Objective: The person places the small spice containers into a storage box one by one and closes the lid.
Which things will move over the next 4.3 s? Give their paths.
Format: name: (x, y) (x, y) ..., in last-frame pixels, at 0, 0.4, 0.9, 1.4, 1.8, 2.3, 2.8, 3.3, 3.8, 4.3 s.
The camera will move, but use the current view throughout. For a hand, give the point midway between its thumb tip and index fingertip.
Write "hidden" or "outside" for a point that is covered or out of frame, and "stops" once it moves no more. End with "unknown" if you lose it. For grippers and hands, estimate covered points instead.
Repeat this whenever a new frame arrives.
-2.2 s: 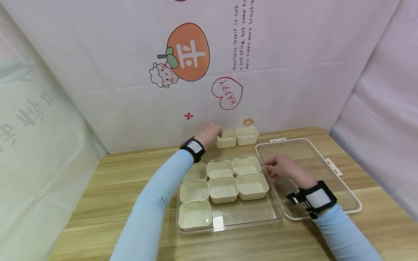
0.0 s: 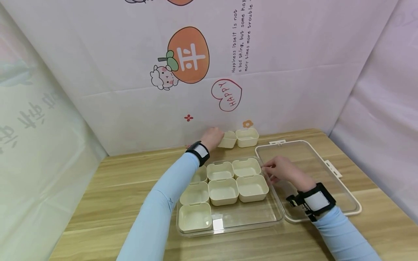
small cream spice container: (227, 139) (227, 138) (227, 135) (224, 132) (221, 130) (218, 133) (216, 135) (218, 142) (218, 147) (217, 153)
left hand: (223, 136) (224, 135) (223, 134) (220, 134) (216, 135) (212, 139) (211, 143) (211, 150) (211, 155) (211, 160)

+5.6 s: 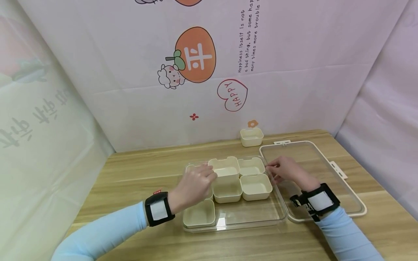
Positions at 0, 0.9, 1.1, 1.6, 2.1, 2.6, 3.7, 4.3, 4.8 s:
small cream spice container: (224, 170) (228, 186) (228, 187) (231, 195) (234, 201) (233, 207) (233, 209) stops
left hand: (216, 178) (217, 192) (218, 195) (219, 204) (221, 210) (221, 215) (223, 218) (221, 220) (219, 221)

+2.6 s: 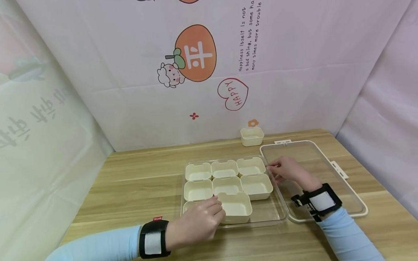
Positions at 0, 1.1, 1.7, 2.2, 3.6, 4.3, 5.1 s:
left hand: (222, 215) (223, 219) (221, 221) (219, 222) (219, 220) (241, 174) (255, 143)

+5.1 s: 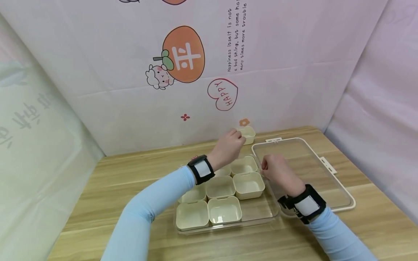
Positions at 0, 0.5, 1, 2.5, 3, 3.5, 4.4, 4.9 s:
left hand: (245, 142) (242, 135) (241, 136) (241, 139) (239, 140) (240, 137) (242, 138) (236, 145)

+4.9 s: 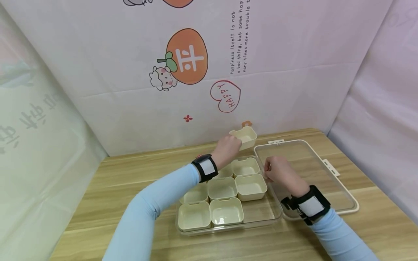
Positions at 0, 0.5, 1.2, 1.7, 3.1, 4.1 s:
small cream spice container: (244, 138) (242, 142) (244, 151) (245, 159) (255, 184) (263, 199)
left hand: (239, 147) (236, 151) (234, 162) (233, 170) (242, 195) (249, 211)

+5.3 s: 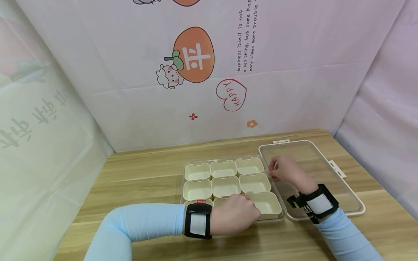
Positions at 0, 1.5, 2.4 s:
left hand: (251, 215) (244, 213) (188, 176)
right hand: (274, 173) (273, 173) (292, 167)

